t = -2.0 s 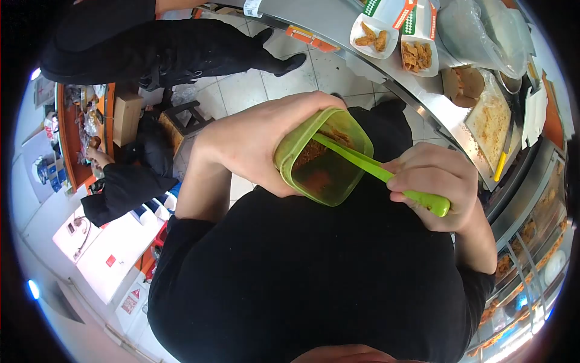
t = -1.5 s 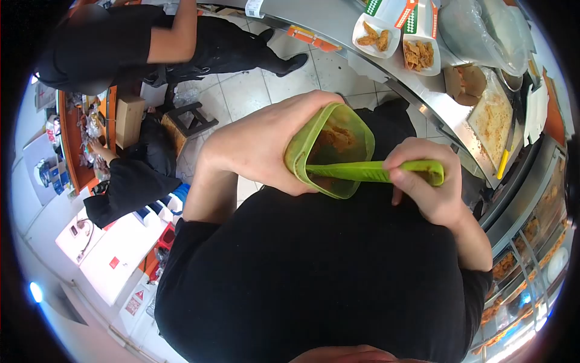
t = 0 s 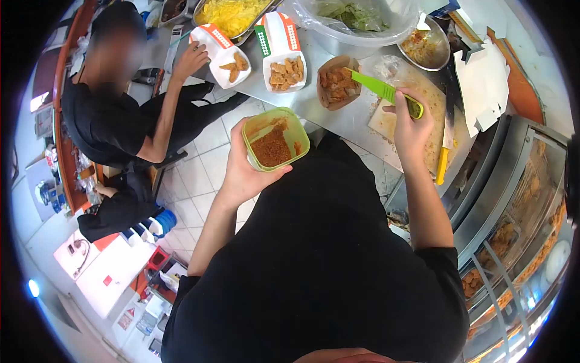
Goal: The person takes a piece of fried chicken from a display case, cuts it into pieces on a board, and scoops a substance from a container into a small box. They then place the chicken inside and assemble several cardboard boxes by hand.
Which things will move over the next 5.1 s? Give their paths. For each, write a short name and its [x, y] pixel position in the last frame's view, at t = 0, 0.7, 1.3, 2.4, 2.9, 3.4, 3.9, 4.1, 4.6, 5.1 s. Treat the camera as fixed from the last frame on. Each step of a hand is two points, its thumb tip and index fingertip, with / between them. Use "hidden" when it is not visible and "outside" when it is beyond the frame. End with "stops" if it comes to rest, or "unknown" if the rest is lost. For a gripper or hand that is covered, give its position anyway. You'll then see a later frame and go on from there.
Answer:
green plastic seasoning container: [275, 139] [270, 141] [211, 174] [211, 209] [223, 144] [237, 130] [213, 167] [201, 196] [199, 209] [221, 184]
green plastic tongs: [385, 91] [368, 100] [241, 225] [237, 221] [363, 144] [344, 108] [224, 216] [200, 218] [198, 240] [254, 190]
left hand: [289, 166]/[254, 116] [284, 168]/[251, 118] [218, 196]/[199, 149] [215, 222]/[201, 189] [236, 172]/[202, 122] [250, 158]/[216, 110] [223, 188]/[197, 142] [203, 210]/[193, 171] [192, 217]/[203, 192] [222, 201]/[218, 162]
right hand: [400, 92]/[399, 88] [372, 108]/[374, 101] [260, 247]/[261, 244] [262, 229]/[259, 219] [388, 164]/[385, 147] [351, 114]/[351, 107] [242, 235]/[236, 229] [216, 236]/[202, 230] [210, 259]/[201, 252] [278, 192]/[275, 185]

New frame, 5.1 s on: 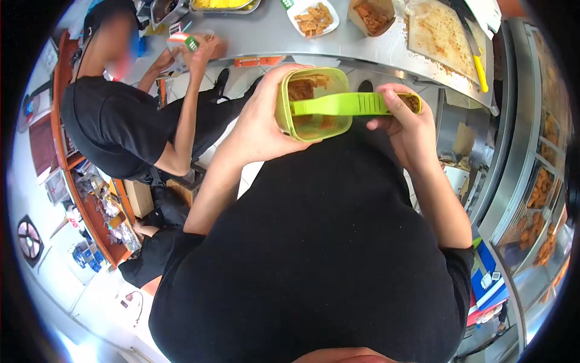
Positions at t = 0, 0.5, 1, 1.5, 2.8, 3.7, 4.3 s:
green plastic seasoning container: [314, 104] [342, 20] [332, 35] [291, 39] [435, 259] [479, 253] [477, 254]
green plastic tongs: [355, 104] [438, 0] [410, 2] [394, 6] [434, 273] [482, 260] [481, 261]
left hand: [316, 135]/[308, 69] [355, 49]/[309, 15] [351, 57]/[300, 36] [312, 64]/[272, 34] [420, 256]/[443, 243] [468, 252]/[483, 239] [417, 234]/[418, 221]
right hand: [388, 91]/[378, 89] [459, 7]/[450, 5] [414, 20]/[411, 13] [405, 23]/[404, 17] [408, 282]/[420, 277] [424, 308]/[423, 302] [407, 270]/[410, 264]

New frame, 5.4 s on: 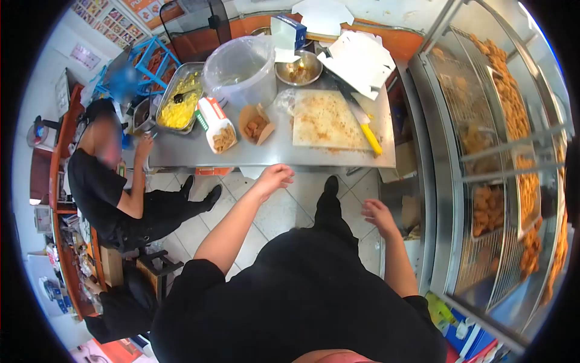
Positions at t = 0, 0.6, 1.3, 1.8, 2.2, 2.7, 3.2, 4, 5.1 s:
flat unfolded cardboard box blank: [359, 62] [358, 63] [403, 162] [285, 334] [200, 325] [225, 324] [214, 343] outside outside
blue and white open cardboard box: [286, 38] [285, 30] [288, 17] [348, 292] [310, 349] outside outside outside outside
left hand: [288, 168]/[291, 168] [300, 35]/[287, 39] [310, 21]/[311, 22] [328, 277]/[333, 274] [312, 319]/[316, 318] outside outside outside outside
right hand: [368, 201]/[365, 200] [377, 77]/[376, 79] [400, 208]/[404, 203] [271, 331]/[274, 331] [203, 323]/[200, 321] [222, 322]/[223, 320] [211, 344]/[212, 341] outside outside

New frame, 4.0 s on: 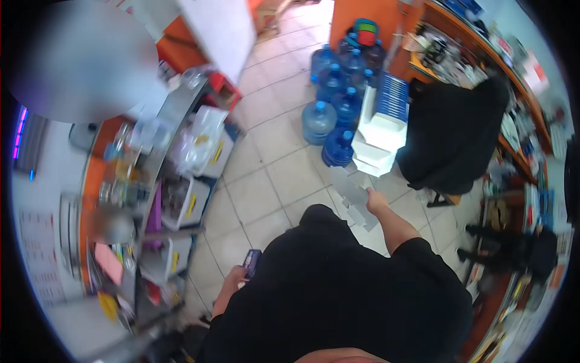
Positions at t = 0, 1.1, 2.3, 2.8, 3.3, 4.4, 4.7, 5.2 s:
flat unfolded cardboard box blank: [353, 198] [332, 102] [401, 114] stops
blue and white open cardboard box: [251, 264] [285, 38] [389, 64] [392, 79] stops
left hand: [247, 271]/[244, 270] [267, 50]/[268, 49] [370, 67]/[371, 67] [362, 72]/[380, 71] [259, 53]/[259, 53] [235, 33]/[234, 34] [254, 16]/[254, 18] [262, 5]/[263, 7]
right hand: [371, 200]/[368, 189] [340, 113]/[345, 112] [358, 102]/[355, 104] [298, 175]/[296, 178] [328, 95]/[328, 97] [319, 9]/[320, 11] outside [294, 8]/[294, 12]

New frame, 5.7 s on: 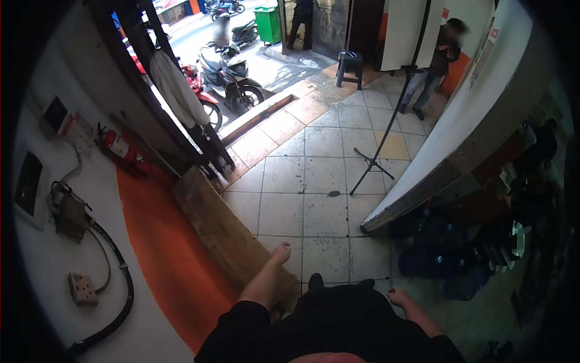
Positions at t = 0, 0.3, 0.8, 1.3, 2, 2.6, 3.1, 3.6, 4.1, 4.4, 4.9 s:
flat unfolded cardboard box blank: [518, 241] [518, 241] [518, 241] [518, 241] [518, 241] [518, 241] [518, 241] [518, 241] [518, 241] [516, 238] [501, 240]
blue and white open cardboard box: [520, 237] [520, 237] [520, 237] [520, 237] [520, 237] [520, 237] [514, 233] [511, 235] [534, 256] [522, 266] [516, 311]
left hand: [287, 247]/[288, 243] [303, 293]/[303, 292] [319, 252]/[314, 252] [446, 283]/[445, 279] [496, 287]/[494, 285] [514, 268]/[513, 267] [512, 239]/[508, 236] [507, 240]/[505, 234] [530, 255]/[529, 250] [520, 253]/[518, 249] [504, 237]/[501, 231]
right hand: [387, 291]/[389, 289] [375, 297]/[376, 296] [411, 339]/[407, 340] outside [458, 349]/[454, 349] [499, 338]/[495, 338] [499, 316]/[497, 316] [510, 298]/[508, 298] [537, 259]/[533, 255] [527, 269]/[525, 267] [518, 314]/[517, 317]

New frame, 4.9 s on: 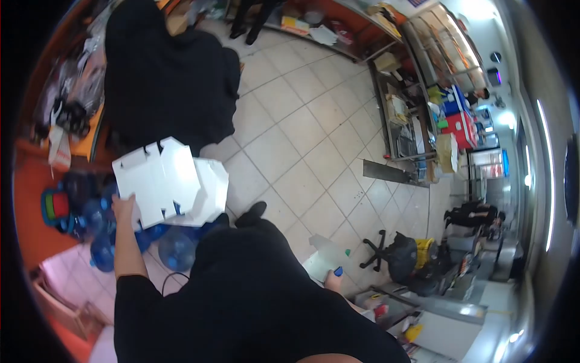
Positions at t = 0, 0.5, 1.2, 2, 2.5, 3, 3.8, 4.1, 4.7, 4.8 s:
flat unfolded cardboard box blank: [157, 181] [150, 182] [269, 96] [363, 63] [293, 49] [299, 41] [338, 36] [343, 36] [318, 21] [309, 22]
blue and white open cardboard box: [326, 260] [319, 223] [350, 197] [377, 139] [386, 92] [378, 45] [375, 18] [368, 15] [350, 8] [345, 6]
small brown paper box of chicken: hidden hidden [371, 10] [371, 10] [371, 10] [371, 10] [371, 10] [362, 6] outside outside
left hand: [132, 194]/[113, 193] [123, 189]/[118, 186] [263, 95]/[262, 83] [367, 55]/[368, 54] [295, 47]/[291, 47] [298, 38]/[293, 37] [337, 32]/[332, 34] [341, 33]/[336, 34] [315, 17]/[309, 18] [306, 19]/[300, 20]
right hand: [329, 268]/[337, 269] [327, 218]/[338, 214] [356, 199]/[360, 197] [377, 140]/[372, 143] [393, 96]/[395, 96] [382, 49]/[381, 53] [382, 19]/[381, 19] [375, 17]/[374, 17] [357, 11]/[356, 13] [352, 9]/[351, 11]

